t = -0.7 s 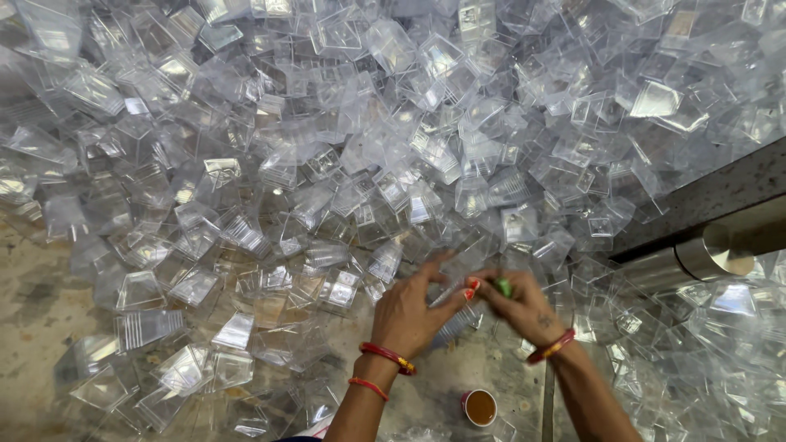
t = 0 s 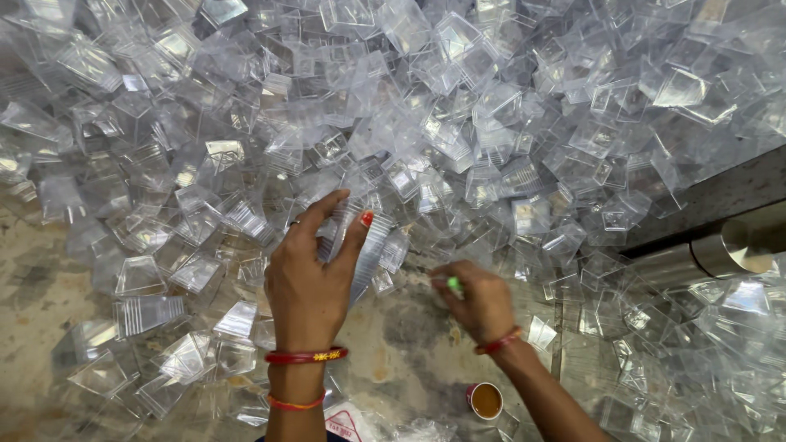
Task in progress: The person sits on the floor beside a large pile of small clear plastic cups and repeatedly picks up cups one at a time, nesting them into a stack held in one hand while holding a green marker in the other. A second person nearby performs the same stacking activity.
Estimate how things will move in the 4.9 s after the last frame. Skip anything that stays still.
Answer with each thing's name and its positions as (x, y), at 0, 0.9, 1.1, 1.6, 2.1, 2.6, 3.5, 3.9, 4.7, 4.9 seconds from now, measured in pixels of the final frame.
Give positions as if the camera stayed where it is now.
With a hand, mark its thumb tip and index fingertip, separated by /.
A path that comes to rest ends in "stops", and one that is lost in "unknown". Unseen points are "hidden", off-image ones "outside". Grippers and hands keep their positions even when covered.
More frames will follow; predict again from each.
stack of clear plastic cups: (359, 249) (475, 331) (458, 306) (480, 323) (479, 314) (466, 309) (441, 282) (388, 250) (417, 310) (430, 331)
green marker: (454, 285) (573, 296) (576, 275) (577, 297) (585, 305) (577, 337) (501, 316) (539, 344) (515, 289) (510, 306)
clear plastic cup: hidden hidden hidden hidden hidden hidden hidden hidden (474, 278) (463, 299)
left hand: (366, 219)/(342, 192) (493, 310)/(484, 280) (460, 271)/(462, 267) (501, 305)/(490, 274) (497, 307)/(487, 266) (487, 293)/(473, 255) (455, 255)/(436, 221) (396, 217)/(377, 182) (438, 294)/(423, 262) (455, 323)/(442, 281)
right hand: (430, 287)/(430, 274) (536, 279)/(521, 281) (543, 268)/(542, 260) (541, 276)/(543, 276) (564, 299)/(551, 293) (554, 340)/(564, 327) (493, 333)/(505, 292) (507, 368)/(512, 316) (486, 280)/(481, 285) (482, 293)/(473, 297)

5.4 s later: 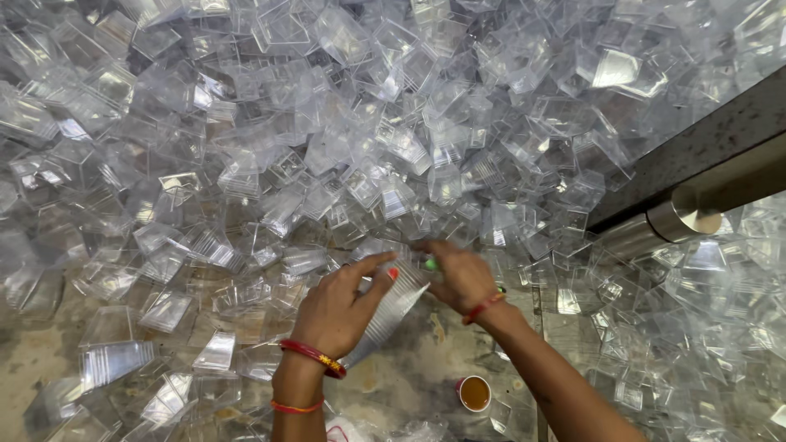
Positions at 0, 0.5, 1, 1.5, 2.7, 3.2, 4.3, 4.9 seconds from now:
stack of clear plastic cups: (386, 309) (402, 303) (410, 310) (416, 305) (449, 338) (456, 342) (417, 348) (509, 348)
green marker: (431, 264) (497, 320) (493, 314) (497, 337) (509, 331) (520, 335) (584, 365) (599, 357)
left hand: (398, 274)/(396, 257) (398, 253)/(413, 250) (413, 265)/(428, 254) (424, 276)/(427, 251) (446, 346)/(440, 300) (445, 345)/(445, 305) (432, 319)/(426, 294) (528, 373)/(537, 331)
right hand: (429, 282)/(429, 256) (474, 256)/(459, 248) (489, 257)/(489, 242) (472, 250)/(458, 279) (466, 338)/(461, 284) (479, 339)/(473, 283) (551, 356)/(575, 298) (559, 350)/(569, 301)

